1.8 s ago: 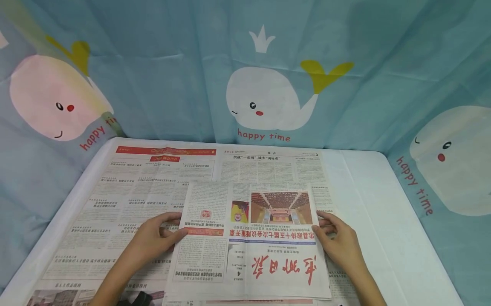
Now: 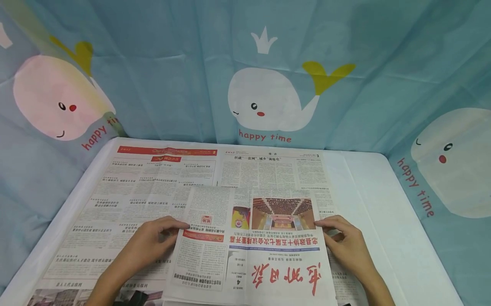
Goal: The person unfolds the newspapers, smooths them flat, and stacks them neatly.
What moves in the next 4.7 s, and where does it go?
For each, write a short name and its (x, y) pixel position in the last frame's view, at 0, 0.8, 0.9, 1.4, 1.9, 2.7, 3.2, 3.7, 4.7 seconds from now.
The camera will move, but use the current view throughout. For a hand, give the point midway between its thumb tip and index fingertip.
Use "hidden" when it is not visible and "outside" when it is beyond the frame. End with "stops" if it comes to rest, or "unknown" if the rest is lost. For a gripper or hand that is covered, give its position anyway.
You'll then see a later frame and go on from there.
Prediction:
newspaper with red masthead: (250, 245) (250, 245) (250, 245) (252, 246) (256, 246) (251, 224) (253, 217) (252, 215) (252, 220)
left hand: (178, 235) (180, 237) (179, 238) (179, 236) (174, 228) (177, 202) (180, 186) (185, 191) (189, 201)
right hand: (313, 230) (311, 231) (311, 231) (313, 232) (321, 235) (323, 203) (317, 185) (316, 191) (312, 197)

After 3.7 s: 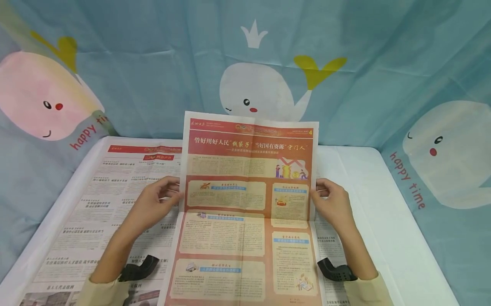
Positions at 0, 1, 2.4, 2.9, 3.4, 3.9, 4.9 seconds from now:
left hand: (177, 190) (182, 200) (181, 213) (183, 219) (183, 218) (184, 211) (190, 215)
right hand: (309, 187) (306, 193) (301, 190) (263, 203) (218, 216) (191, 215) (187, 218)

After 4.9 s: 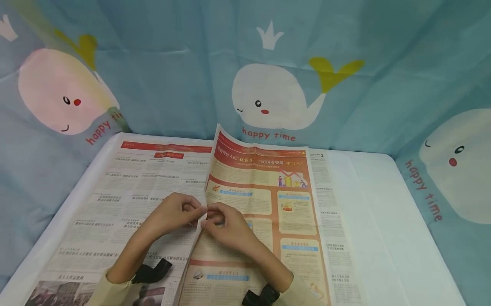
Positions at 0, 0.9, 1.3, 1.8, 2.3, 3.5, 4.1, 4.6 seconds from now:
newspaper with red masthead: (259, 218) (257, 218) (255, 220) (242, 219) (236, 222) (244, 221) (256, 219) (257, 224)
left hand: (198, 214) (198, 216) (194, 214) (187, 213) (165, 213) (107, 214) (103, 216) (100, 220)
right hand: (195, 217) (201, 213) (208, 213) (237, 204) (280, 202) (353, 196) (379, 201) (390, 211)

